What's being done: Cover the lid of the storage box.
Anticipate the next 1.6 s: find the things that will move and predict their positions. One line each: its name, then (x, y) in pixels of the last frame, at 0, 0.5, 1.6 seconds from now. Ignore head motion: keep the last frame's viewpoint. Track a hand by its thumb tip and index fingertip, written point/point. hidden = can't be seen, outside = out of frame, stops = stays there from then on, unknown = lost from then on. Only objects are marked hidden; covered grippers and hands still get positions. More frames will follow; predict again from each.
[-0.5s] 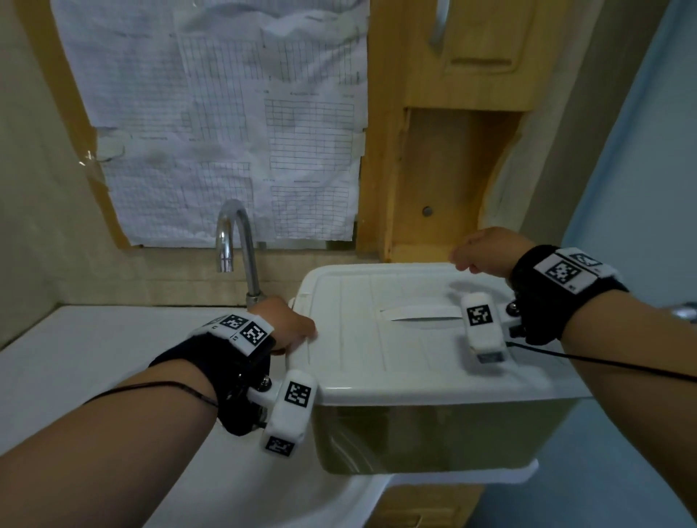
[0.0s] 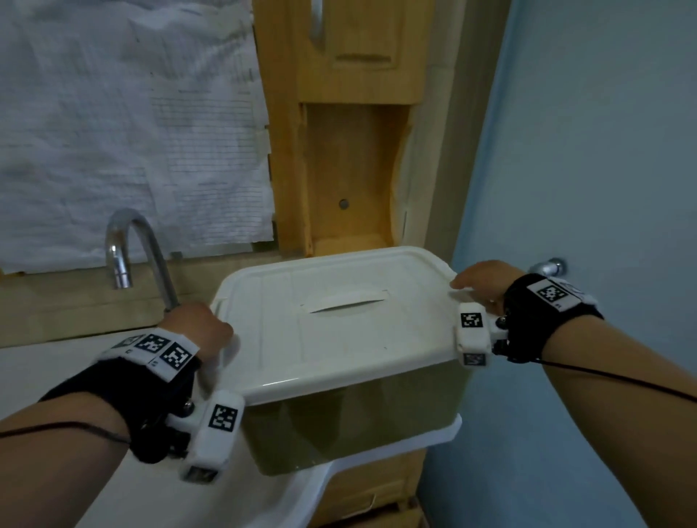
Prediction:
right hand: (449, 288)/(455, 290) (461, 303)/(472, 306) (462, 287)/(469, 276)

